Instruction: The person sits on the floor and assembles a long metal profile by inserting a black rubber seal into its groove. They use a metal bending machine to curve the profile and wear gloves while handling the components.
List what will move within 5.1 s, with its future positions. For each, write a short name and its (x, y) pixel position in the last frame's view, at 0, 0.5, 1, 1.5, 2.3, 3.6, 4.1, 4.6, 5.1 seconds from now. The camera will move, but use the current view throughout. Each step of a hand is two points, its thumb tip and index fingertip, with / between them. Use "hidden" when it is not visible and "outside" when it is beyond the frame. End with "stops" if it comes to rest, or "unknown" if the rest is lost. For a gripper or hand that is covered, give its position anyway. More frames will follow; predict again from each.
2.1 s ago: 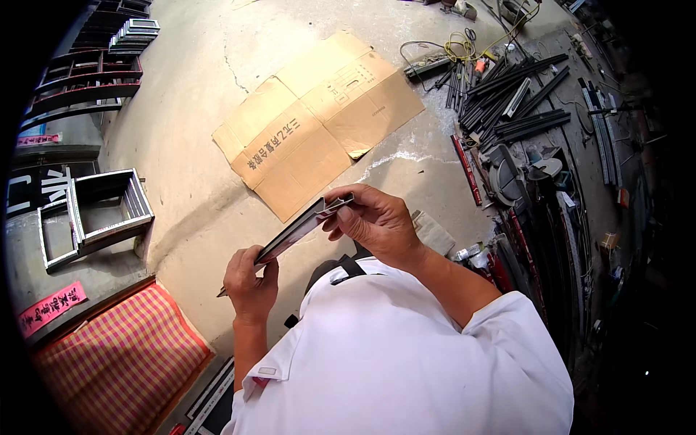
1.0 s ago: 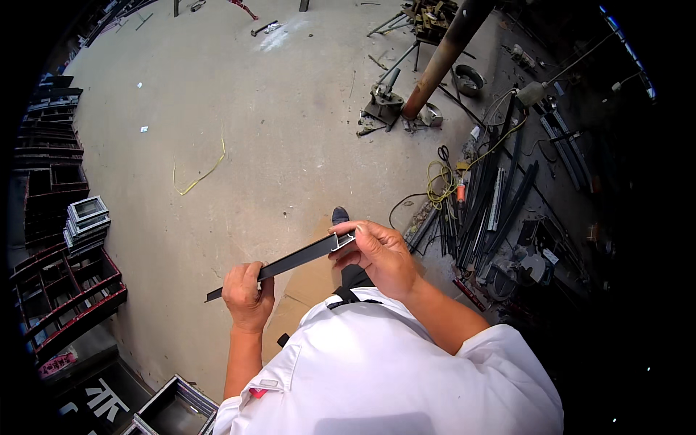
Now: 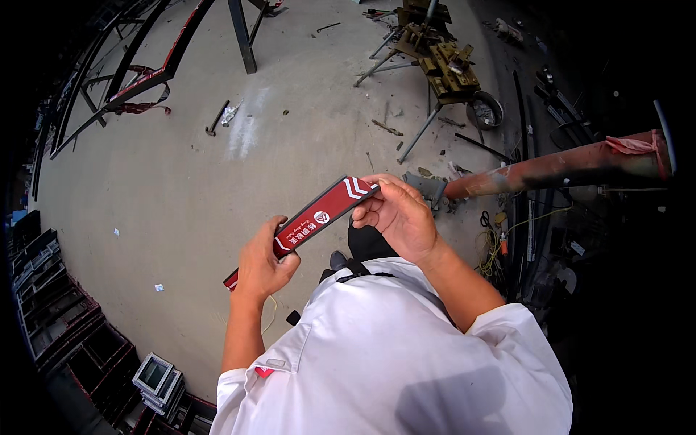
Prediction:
red-labelled metal profile: (304, 226) (273, 25) outside outside outside outside outside stops
left hand: (290, 253)/(283, 221) (264, 50)/(261, 28) outside outside outside outside outside stops
right hand: (390, 181)/(360, 184) (336, 0)/(324, 3) outside outside outside outside (412, 1)/(413, 2) (412, 1)/(413, 2) outside

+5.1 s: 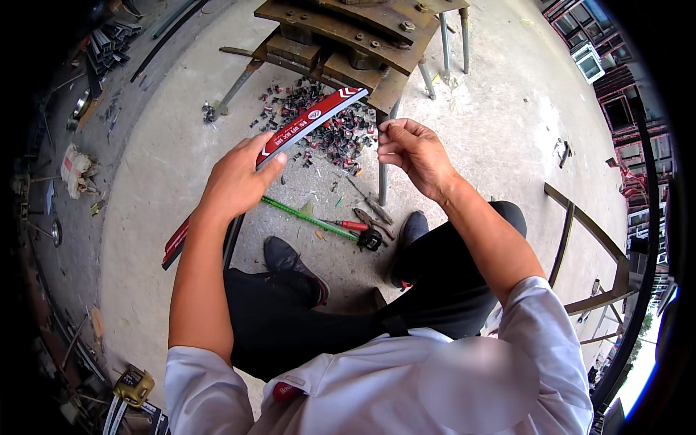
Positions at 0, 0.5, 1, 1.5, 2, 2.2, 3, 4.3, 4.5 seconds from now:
red-labelled metal profile: (268, 150) (264, 141) (270, 126) (281, 147) (284, 146) (284, 145) (293, 149) stops
left hand: (282, 158)/(270, 137) (276, 143)/(270, 137) (266, 130)/(265, 154) (296, 159)/(279, 142) (297, 162)/(274, 140) (295, 156)/(273, 142) (297, 158)/(281, 156) stops
right hand: (391, 125)/(383, 128) (406, 145)/(400, 152) (392, 150)/(388, 156) (372, 151)/(369, 160) (362, 154)/(359, 160) (361, 154)/(361, 163) (359, 157)/(356, 163) (369, 146)/(369, 154) (407, 132)/(407, 138)

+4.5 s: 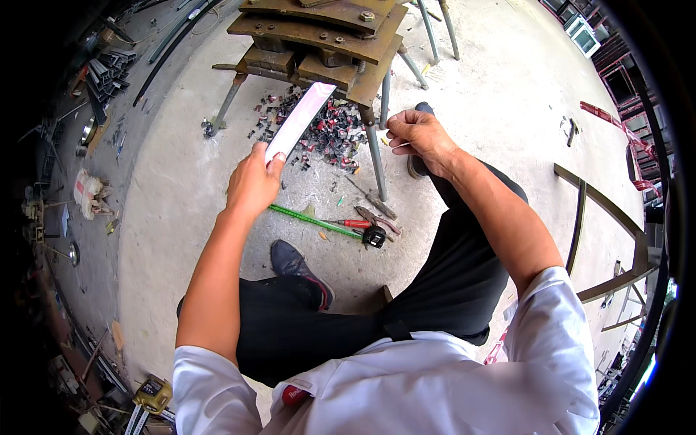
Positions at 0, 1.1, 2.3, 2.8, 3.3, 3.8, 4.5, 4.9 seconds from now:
red-labelled metal profile: (277, 149) (265, 177) (253, 185) (265, 185) (288, 183) (295, 181) (290, 178) (289, 176)
left hand: (280, 157)/(266, 157) (268, 184)/(256, 186) (265, 193)/(250, 195) (273, 190)/(260, 193) (292, 191)/(278, 192) (296, 191)/(281, 191) (292, 188)/(274, 189) (291, 187)/(275, 187)
right hand: (388, 122)/(390, 129) (382, 56)/(386, 60) (342, 61)/(334, 59) (343, 47)/(335, 44) (351, 48)/(341, 45) (361, 46)/(352, 52) (369, 51)/(363, 52) (371, 49)/(363, 49)

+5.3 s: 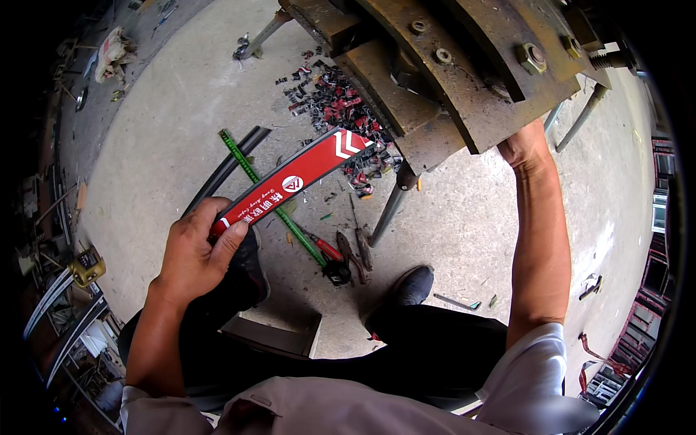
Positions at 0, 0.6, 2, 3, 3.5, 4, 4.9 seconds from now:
red-labelled metal profile: (252, 207) (254, 205) (252, 207) (250, 205) (250, 204) (251, 203) (255, 182)
left hand: (244, 227)/(231, 212) (245, 226)/(231, 212) (242, 227)/(229, 212) (242, 226)/(228, 210) (242, 226)/(229, 210) (244, 225)/(230, 209) (249, 200)/(237, 185)
right hand: (492, 83)/(479, 74) (493, 80)/(481, 70) (504, 83)/(489, 74) (504, 83)/(491, 72) (505, 84)/(492, 72) (504, 87)/(494, 74) (526, 129)/(518, 133)

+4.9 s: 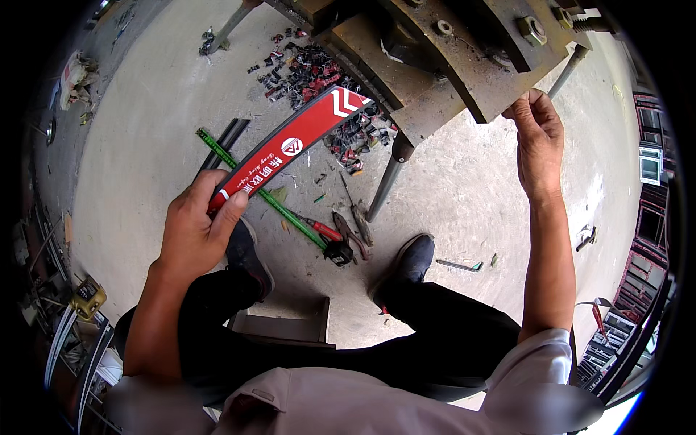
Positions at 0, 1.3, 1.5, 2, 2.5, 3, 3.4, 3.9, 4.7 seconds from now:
red-labelled metal profile: (248, 176) (265, 176) (265, 177) (266, 175) (267, 173) (260, 172) (270, 179) (283, 167) (290, 161)
left hand: (245, 196)/(229, 182) (263, 190)/(249, 179) (263, 191)/(250, 181) (265, 191)/(255, 182) (265, 190)/(256, 182) (260, 187)/(251, 182) (267, 196)/(253, 187) (280, 184)/(263, 179) (282, 178)/(265, 176)
right hand: (517, 93)/(509, 96) (321, 130)/(310, 155) (323, 130)/(311, 156) (322, 132)/(311, 153) (326, 130)/(312, 156) (322, 130)/(307, 154) (331, 134)/(310, 150) (341, 127)/(318, 145) (353, 163)/(338, 175)

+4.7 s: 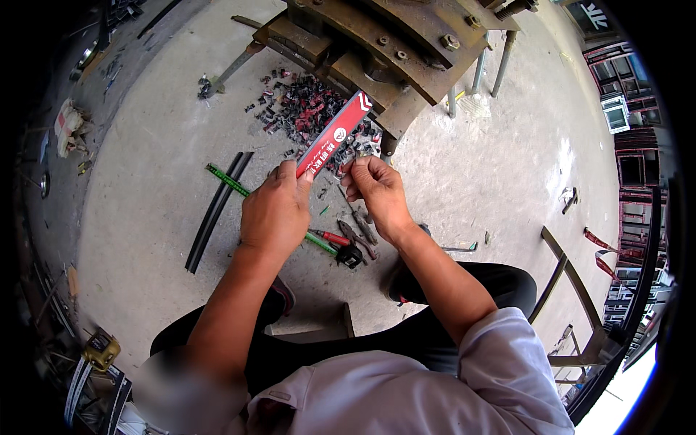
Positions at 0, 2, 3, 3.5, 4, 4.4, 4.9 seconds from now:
red-labelled metal profile: (311, 163) (332, 136) (323, 141) (333, 141) (327, 143) (330, 138) (332, 136)
long metal lever handle: hidden hidden hidden hidden hidden (582, 247) (478, 179)
left hand: (308, 175)/(292, 178) (329, 133)/(317, 142) (318, 145)/(307, 153) (320, 147)/(309, 153) (322, 145)/(310, 152) (320, 142)/(310, 149) (331, 130)/(319, 140)

